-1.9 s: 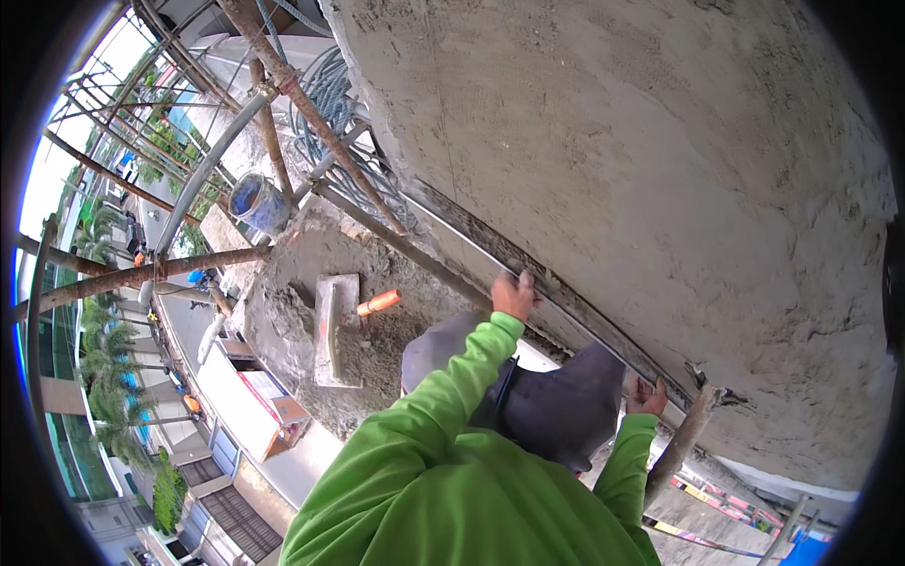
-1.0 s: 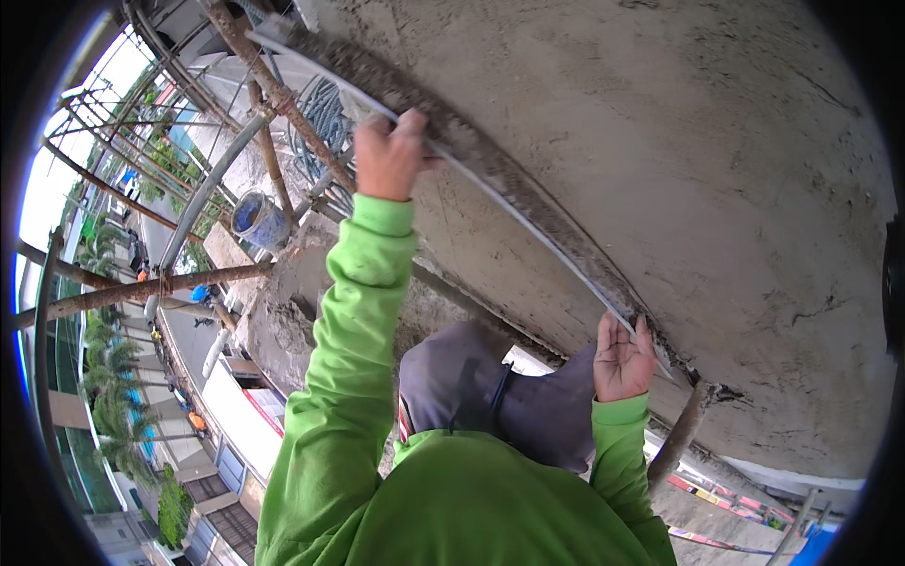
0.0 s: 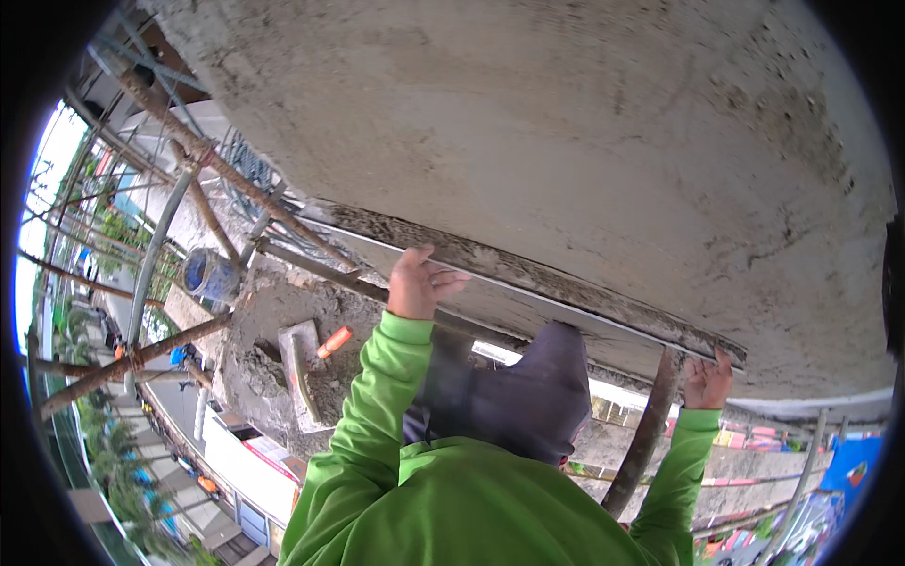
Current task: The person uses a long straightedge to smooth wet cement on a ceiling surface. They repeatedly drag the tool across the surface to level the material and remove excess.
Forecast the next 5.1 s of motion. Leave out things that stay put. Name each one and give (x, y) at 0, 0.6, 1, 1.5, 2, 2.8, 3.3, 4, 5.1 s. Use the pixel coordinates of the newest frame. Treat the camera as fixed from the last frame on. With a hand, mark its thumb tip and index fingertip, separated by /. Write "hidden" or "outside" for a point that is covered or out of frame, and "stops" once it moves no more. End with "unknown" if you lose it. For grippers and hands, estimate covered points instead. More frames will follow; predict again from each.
long metal straightedge: (544, 282) (532, 272) (530, 222) (481, 256) (468, 223) (339, 278) (341, 300) (375, 325) (465, 272)
left hand: (417, 246)/(433, 248) (413, 227)/(430, 243) (363, 138)/(392, 165) (344, 209)/(360, 219) (310, 165)/(309, 173) (275, 320)/(280, 315) (352, 380)/(345, 380) (364, 357)/(336, 336) (316, 228)/(316, 231)
right hand: (719, 350)/(713, 345) (735, 351)/(731, 346) (737, 350)/(730, 341) (697, 340)/(684, 334) (688, 322)/(672, 315) (563, 199)/(544, 190) (246, 302)/(248, 306) (513, 202)/(511, 166) (716, 353)/(708, 347)

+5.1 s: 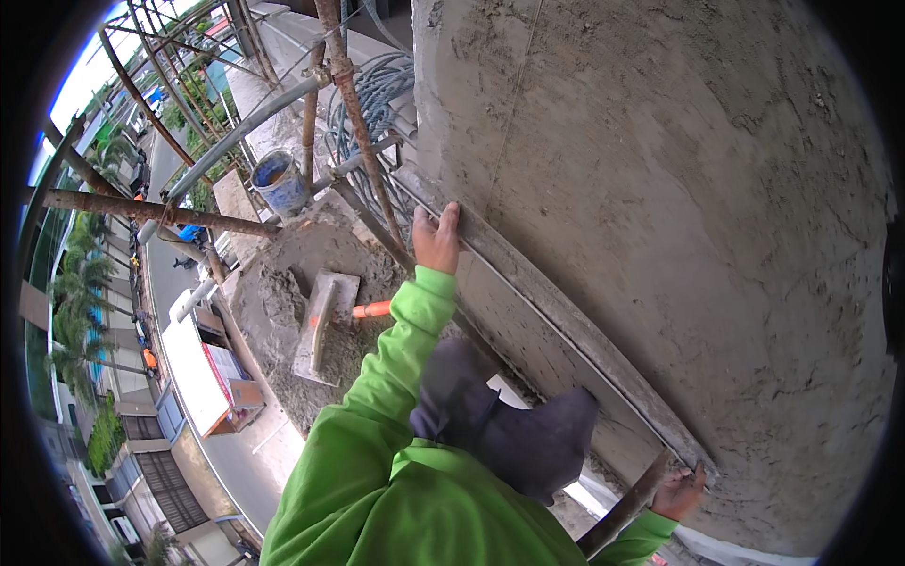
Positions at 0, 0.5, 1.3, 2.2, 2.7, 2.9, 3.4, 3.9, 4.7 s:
long metal straightedge: (559, 311) (578, 308) (594, 309) (621, 314) (627, 312) (587, 342) (582, 330) (573, 338) (510, 369)
left hand: (450, 204)/(446, 206) (477, 192)/(453, 191) (488, 193)/(464, 185) (533, 195)/(509, 184) (543, 200)/(514, 184) (486, 236)/(467, 225) (471, 197)/(447, 208) (516, 113)/(499, 118) (389, 332)/(418, 333)
right hand: (705, 466)/(700, 459) (702, 453)/(696, 446) (711, 463)/(706, 456) (712, 475)/(707, 468) (719, 478)/(717, 473) (708, 469)/(702, 463) (674, 468)/(681, 456) (693, 464)/(688, 453) (683, 400)/(688, 380)

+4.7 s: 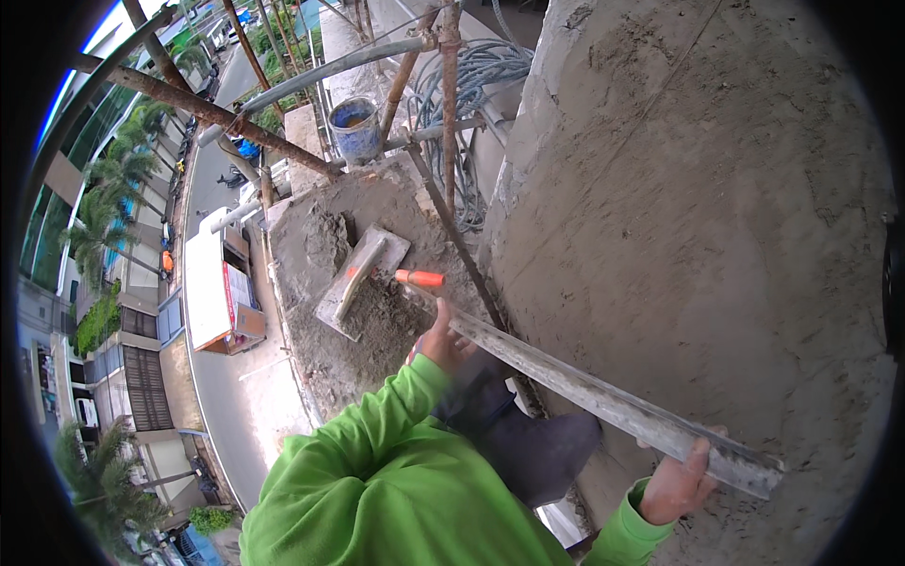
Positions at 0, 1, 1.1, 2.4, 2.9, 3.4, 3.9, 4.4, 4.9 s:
long metal straightedge: (552, 372) (642, 331) (645, 316) (853, 270) hidden (842, 268) (799, 294) (842, 286) (835, 232)
left hand: (441, 301)/(465, 311) (547, 200)/(550, 201) (561, 190)/(563, 191) (775, 121)/(780, 77) unknown
right hand: (698, 448)/(707, 432) (712, 496)/(726, 491) (723, 485)/(736, 478) unknown

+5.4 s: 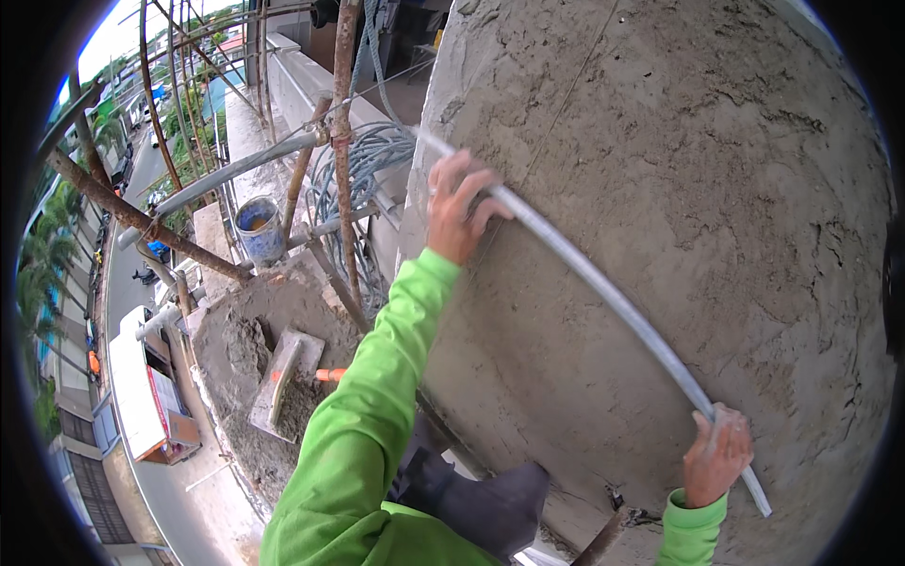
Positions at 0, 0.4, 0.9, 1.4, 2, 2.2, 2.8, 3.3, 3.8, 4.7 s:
long metal straightedge: (615, 300) (724, 243) (600, 311) (565, 350) (542, 392) (542, 401) (557, 419) (585, 417) (473, 416) (496, 444)
left hand: (497, 201)/(491, 175) (593, 121)/(593, 85) (494, 223)/(492, 201) (483, 264)/(433, 229) (472, 311)/(456, 304) (461, 309)/(445, 299) (461, 306)/(459, 312) (498, 328)/(495, 331) (406, 336)/(406, 340) (469, 401)/(461, 399)
right hand: (707, 412)/(722, 410) (769, 426)/(776, 421) (693, 429)/(709, 424) (682, 465)/(686, 464) (585, 493)/(593, 492) (624, 495)/(605, 493) (630, 486)/(610, 482) (671, 505)/(662, 506) (543, 490)/(534, 486) (578, 518)/(577, 516)

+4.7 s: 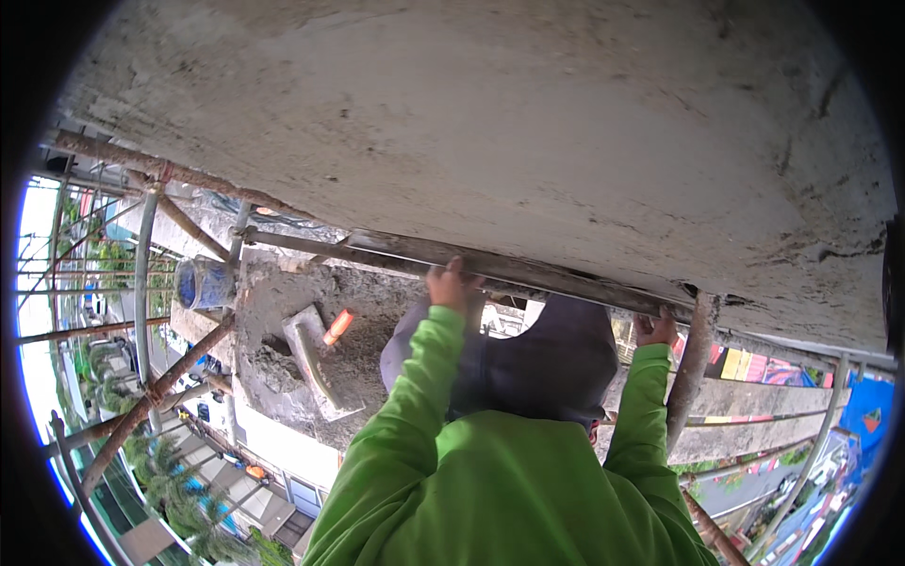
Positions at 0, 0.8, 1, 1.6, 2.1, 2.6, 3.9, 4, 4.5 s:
long metal straightedge: (523, 276) (467, 247) (480, 258) (549, 276) (571, 284) (575, 283) (544, 275) (545, 271) (524, 261)
left hand: (458, 256)/(453, 257) (359, 220)/(360, 226) (359, 236)/(359, 241) (460, 251)/(465, 255) (529, 270)/(527, 269) (508, 261)/(507, 261) (490, 264)/(482, 263) (490, 259)/(484, 263) (460, 248)/(452, 253)
right hand: (664, 308)/(663, 303) (649, 293)/(642, 281) (641, 295)/(634, 287) (654, 312)/(647, 306) (671, 316)/(669, 312) (663, 311)/(663, 302) (645, 303)/(644, 296) stops

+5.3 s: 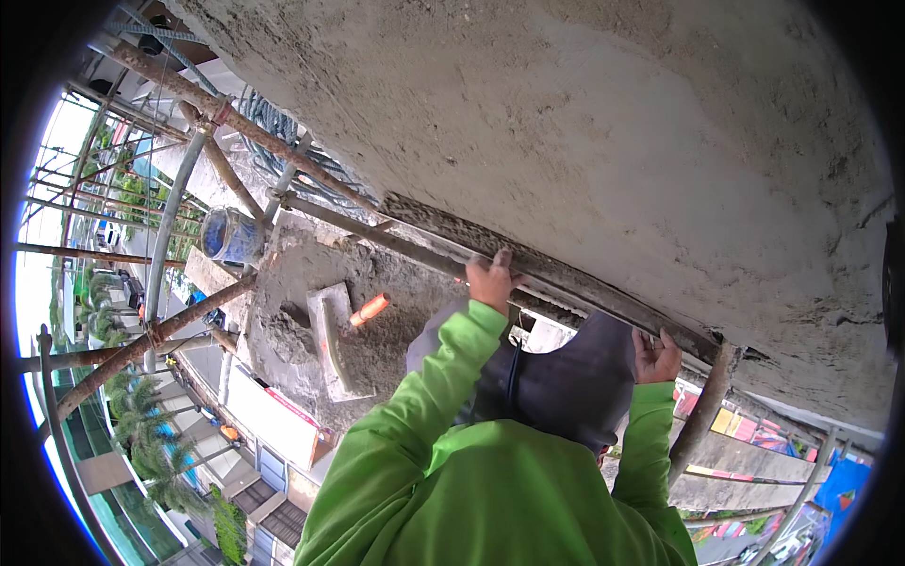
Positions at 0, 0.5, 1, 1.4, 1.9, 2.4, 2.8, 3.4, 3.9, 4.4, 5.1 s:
long metal straightedge: (566, 279) (532, 266) (574, 294) (540, 268) (552, 300) (553, 301) (553, 293) (538, 285) (525, 268) (530, 273) (550, 287)
left hand: (504, 247)/(497, 254) (452, 236)/(456, 243) (506, 264)/(506, 267) (466, 232)/(467, 239) (475, 270)/(476, 279) (483, 269)/(486, 277) (496, 269)/(491, 278) (479, 265)/(475, 271) (474, 253)/(467, 253) (478, 260)/(473, 265) (498, 266)/(493, 272)
right hand: (665, 333)/(663, 323) (652, 322)/(648, 314) (660, 329)/(656, 323) (654, 320)/(651, 312) (673, 336)/(665, 328) (665, 336)/(660, 328) (646, 336)/(643, 332) (652, 329)/(641, 329) (651, 330)/(647, 324) (654, 338)/(650, 333) (664, 332)/(653, 331)

